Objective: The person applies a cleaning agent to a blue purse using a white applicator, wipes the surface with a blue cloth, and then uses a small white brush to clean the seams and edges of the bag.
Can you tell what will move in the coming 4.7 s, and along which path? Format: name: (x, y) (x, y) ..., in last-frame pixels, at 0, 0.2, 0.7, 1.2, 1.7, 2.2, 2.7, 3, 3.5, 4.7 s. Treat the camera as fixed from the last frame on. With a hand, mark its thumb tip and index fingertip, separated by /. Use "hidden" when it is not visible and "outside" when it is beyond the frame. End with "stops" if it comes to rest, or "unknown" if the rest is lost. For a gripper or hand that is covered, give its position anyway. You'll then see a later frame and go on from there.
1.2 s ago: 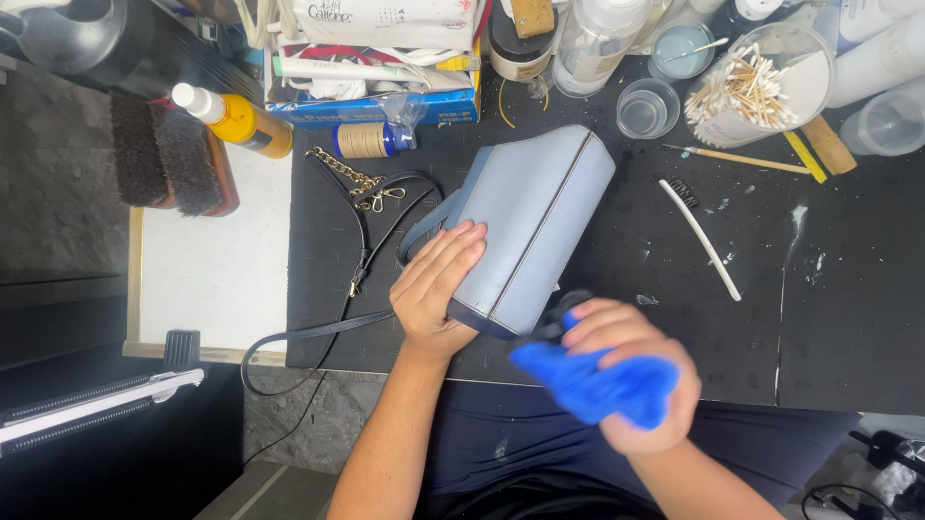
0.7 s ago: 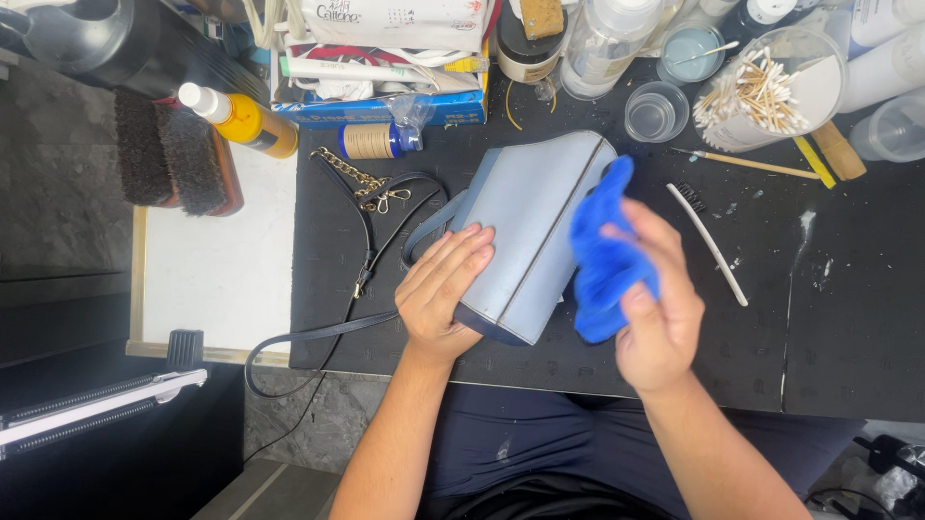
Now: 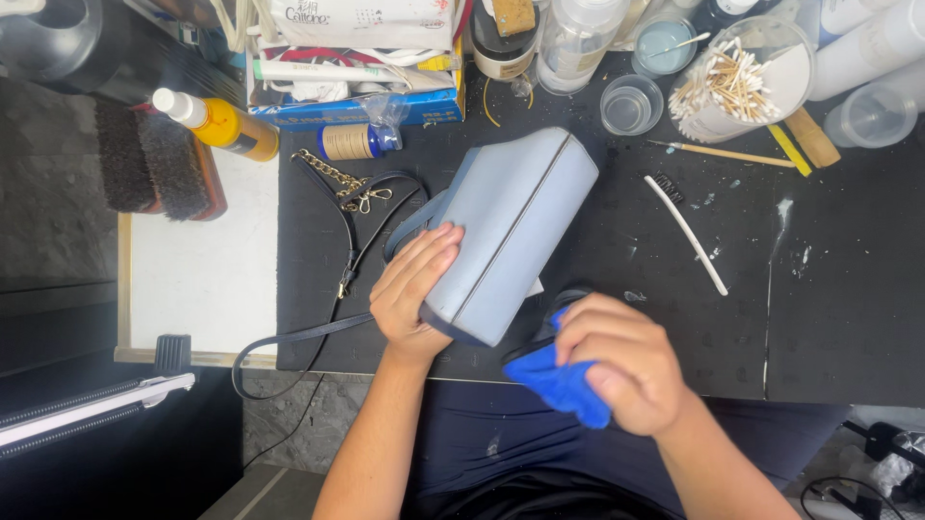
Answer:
light blue purse with strap: (509, 234) (512, 260) (543, 281) (528, 284) (521, 266) (521, 265) (529, 251) (526, 249) (520, 242) (547, 244)
blue cloth: (561, 380) (624, 337) (599, 351) (582, 353) (586, 346) (594, 341) (571, 317) (580, 304) (544, 324) (810, 250)
left hand: (484, 278)/(453, 249) (476, 290)/(451, 256) (504, 313)/(481, 273) (489, 312)/(465, 279) (484, 318)/(455, 283) (480, 309)/(455, 280) (496, 298)/(465, 263) (500, 294)/(467, 260) (495, 292)/(463, 256) (475, 327)/(525, 261)
right hand: (592, 376)/(581, 371) (636, 310)/(634, 312) (560, 344)/(665, 211) (560, 324)/(636, 221) (579, 311)/(630, 239) (594, 301)/(630, 236) (526, 298)/(624, 197) (588, 232)/(618, 214) (494, 323)/(628, 186) (812, 244)/(819, 243)

